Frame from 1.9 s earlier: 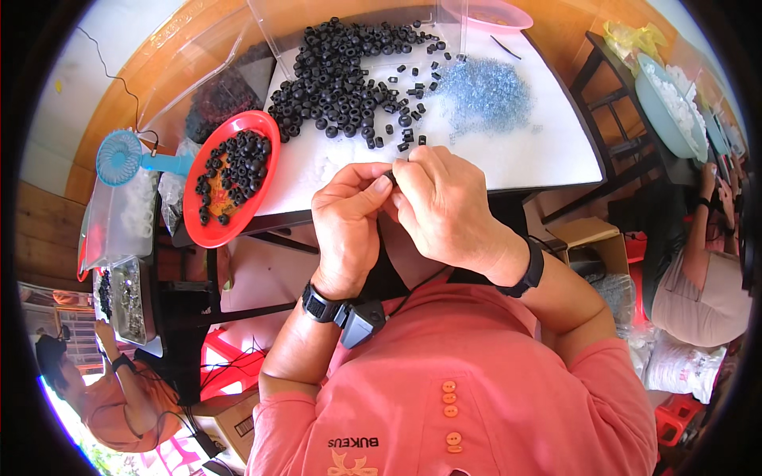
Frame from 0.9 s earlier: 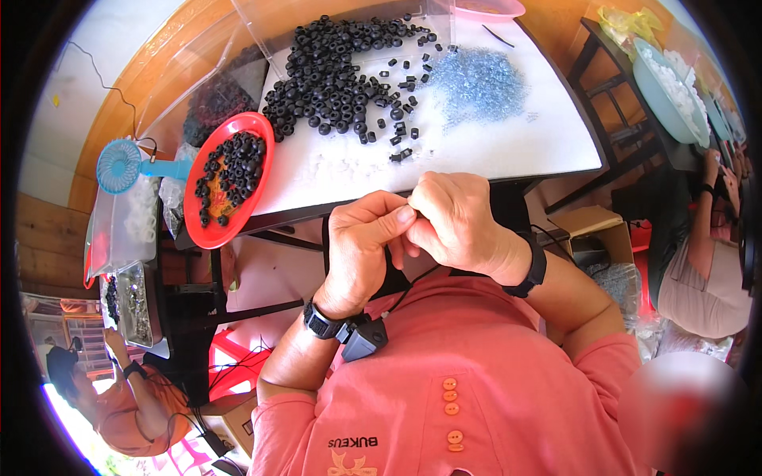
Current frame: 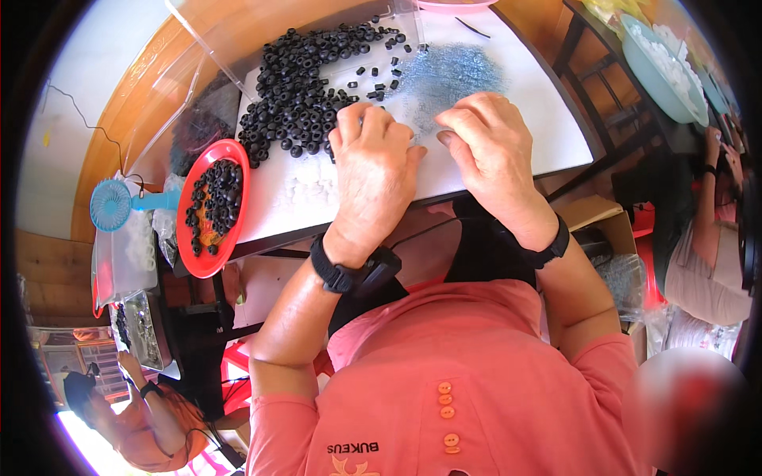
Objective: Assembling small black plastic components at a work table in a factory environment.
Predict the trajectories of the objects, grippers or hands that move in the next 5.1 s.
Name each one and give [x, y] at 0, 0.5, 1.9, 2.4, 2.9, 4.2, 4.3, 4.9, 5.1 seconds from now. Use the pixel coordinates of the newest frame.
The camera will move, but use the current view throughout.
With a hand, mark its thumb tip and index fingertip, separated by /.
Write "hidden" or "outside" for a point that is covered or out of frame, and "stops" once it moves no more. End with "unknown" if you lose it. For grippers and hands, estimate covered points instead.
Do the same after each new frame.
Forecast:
black plastic cap: hidden hidden [333, 182] [332, 178] [355, 190] [319, 188] [320, 189] [310, 174] [318, 162]
left hand: [412, 152]/[410, 134] [412, 151]/[416, 160] [334, 188]/[329, 182] [333, 186]/[333, 175] [340, 192]/[356, 177] [305, 196]/[320, 176] [306, 196]/[321, 176] [298, 180]/[312, 163] [307, 168]/[318, 152]
right hand: [451, 132]/[448, 123] [440, 159]/[442, 147] [437, 158]/[441, 149] [403, 180]/[403, 172] [371, 192]/[374, 188] [400, 160]/[395, 159] [398, 162]/[394, 160] [406, 166]/[398, 158] [407, 160]/[400, 155]

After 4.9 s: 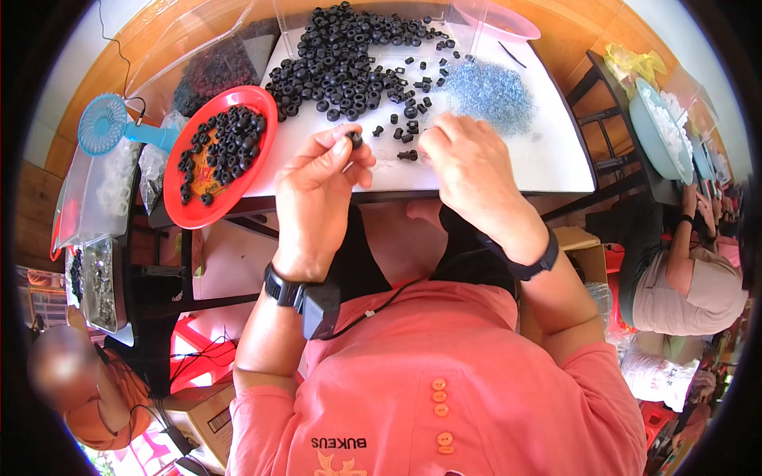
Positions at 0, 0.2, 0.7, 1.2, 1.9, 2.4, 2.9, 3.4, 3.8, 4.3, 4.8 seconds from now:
black plastic cap: [354, 139] [362, 130] [362, 133] [355, 125] [363, 137] [378, 142] [389, 147] [400, 158] [402, 162] [405, 168] [407, 170]
left hand: [341, 141]/[356, 129] [350, 132]/[363, 121] [348, 134]/[364, 125] [339, 126]/[356, 121] [346, 136]/[363, 131] [360, 139]/[376, 133] [373, 149]/[388, 137] [388, 155]/[399, 144] [393, 162]/[403, 155] [395, 167]/[400, 159] [401, 172]/[404, 162]
right hand: [440, 158]/[434, 149] [442, 152]/[437, 146] [425, 152]/[423, 146] [359, 212]/[360, 202] [362, 216]/[365, 205] [369, 219]/[378, 208] [379, 205]/[390, 197] [410, 142]/[416, 141] [405, 153]/[415, 157] [415, 175]/[424, 162] [416, 163]/[429, 162]

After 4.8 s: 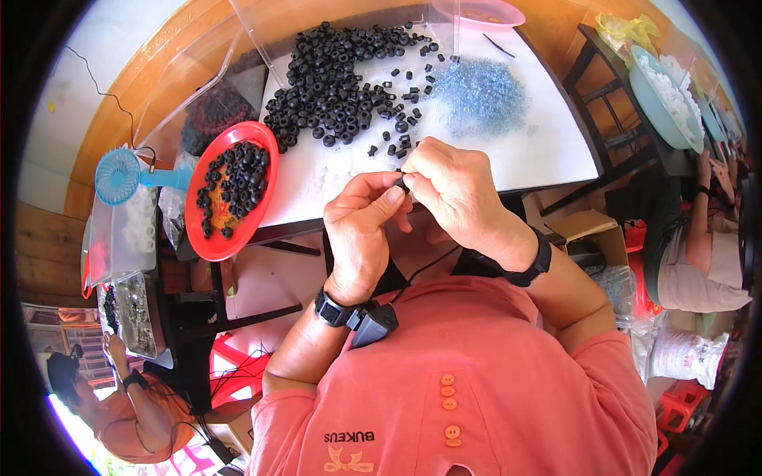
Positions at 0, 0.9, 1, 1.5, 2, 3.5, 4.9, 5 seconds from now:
black plastic cap: [402, 184] [402, 187] [400, 186] [395, 184] [383, 176] [382, 178] [392, 177] [393, 177]
small black plastic insert: hidden [400, 174] [398, 174] [399, 171] [387, 164] [385, 167] hidden hidden
left hand: [397, 187]/[400, 176] [395, 188]/[400, 179] [392, 187]/[397, 179] [384, 182]/[392, 172] [374, 175]/[382, 167] [375, 177]/[382, 169] [382, 175]/[390, 169] [383, 177]/[391, 170]
right hand: [409, 177]/[421, 175] [405, 174]/[407, 172] [407, 176]/[403, 170] [404, 175]/[400, 164] [391, 167]/[390, 160] [391, 169]/[393, 165] [406, 170]/[403, 165] [406, 174]/[403, 167]

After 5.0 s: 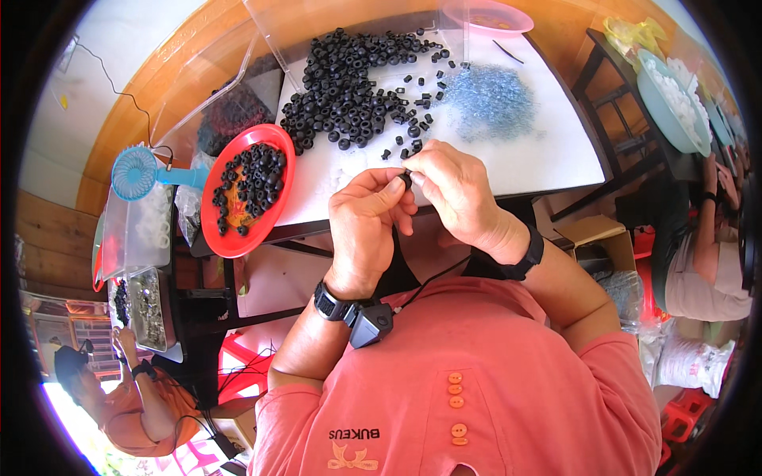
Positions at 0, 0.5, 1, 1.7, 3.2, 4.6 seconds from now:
black plastic cap: [405, 180] [418, 190] [420, 210] hidden hidden hidden
left hand: [396, 179]/[404, 174] [406, 185]/[417, 184] [410, 204]/[418, 213] [371, 179]/[365, 170] [400, 131]/[398, 123] [390, 191]/[401, 183]
right hand: [418, 177]/[415, 171] [419, 196]/[426, 184] [411, 219]/[429, 215] [483, 147]/[489, 144] [466, 156]/[472, 148] [410, 209]/[409, 189]

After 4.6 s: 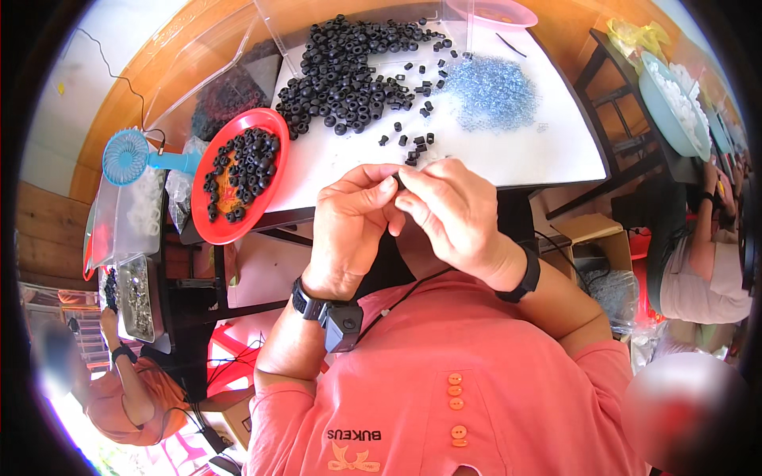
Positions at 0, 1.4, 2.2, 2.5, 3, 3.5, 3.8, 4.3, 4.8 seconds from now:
black plastic cap: [398, 181] [362, 172] [373, 166] [394, 158] [395, 162] [402, 165] stops
left hand: [386, 177]/[398, 170] [350, 177]/[368, 162] [364, 167]/[376, 155] [384, 158]/[396, 146] [387, 165]/[397, 153] [398, 167]/[400, 157] stops
right hand: [406, 197]/[406, 175] [466, 152]/[455, 148] [464, 163]/[454, 156] [458, 161]/[454, 154] [445, 154]/[444, 150] [407, 155]/[413, 152] [403, 152]/[411, 152] [409, 167]/[418, 160] [408, 177]/[417, 167]

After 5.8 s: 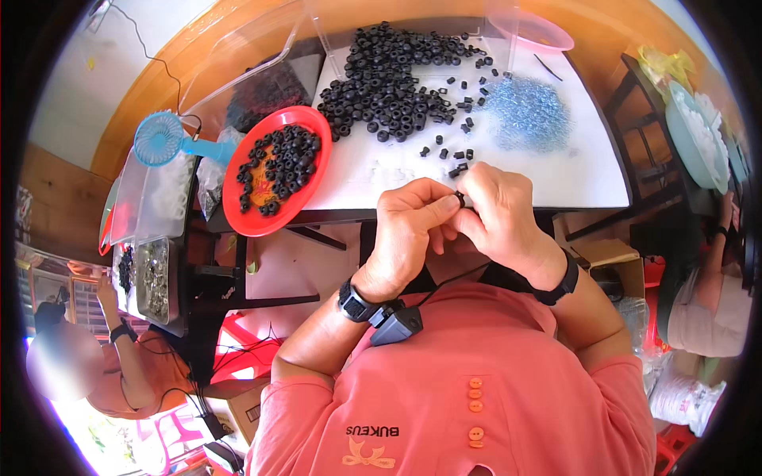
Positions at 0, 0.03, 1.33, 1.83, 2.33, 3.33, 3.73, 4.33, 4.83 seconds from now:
left hand: [450, 194]/[457, 199] [450, 196]/[457, 202] [297, 167]/[301, 161] [462, 147]/[453, 139] [463, 135]/[460, 135] [424, 136]/[395, 98] [433, 157]/[414, 121] [389, 192]/[381, 160] [390, 169]/[386, 164]
right hand: [455, 207]/[470, 195] [454, 208]/[468, 196] [473, 172]/[492, 162] [503, 157]/[513, 159] [506, 159]/[514, 158] [468, 191]/[476, 187] stops

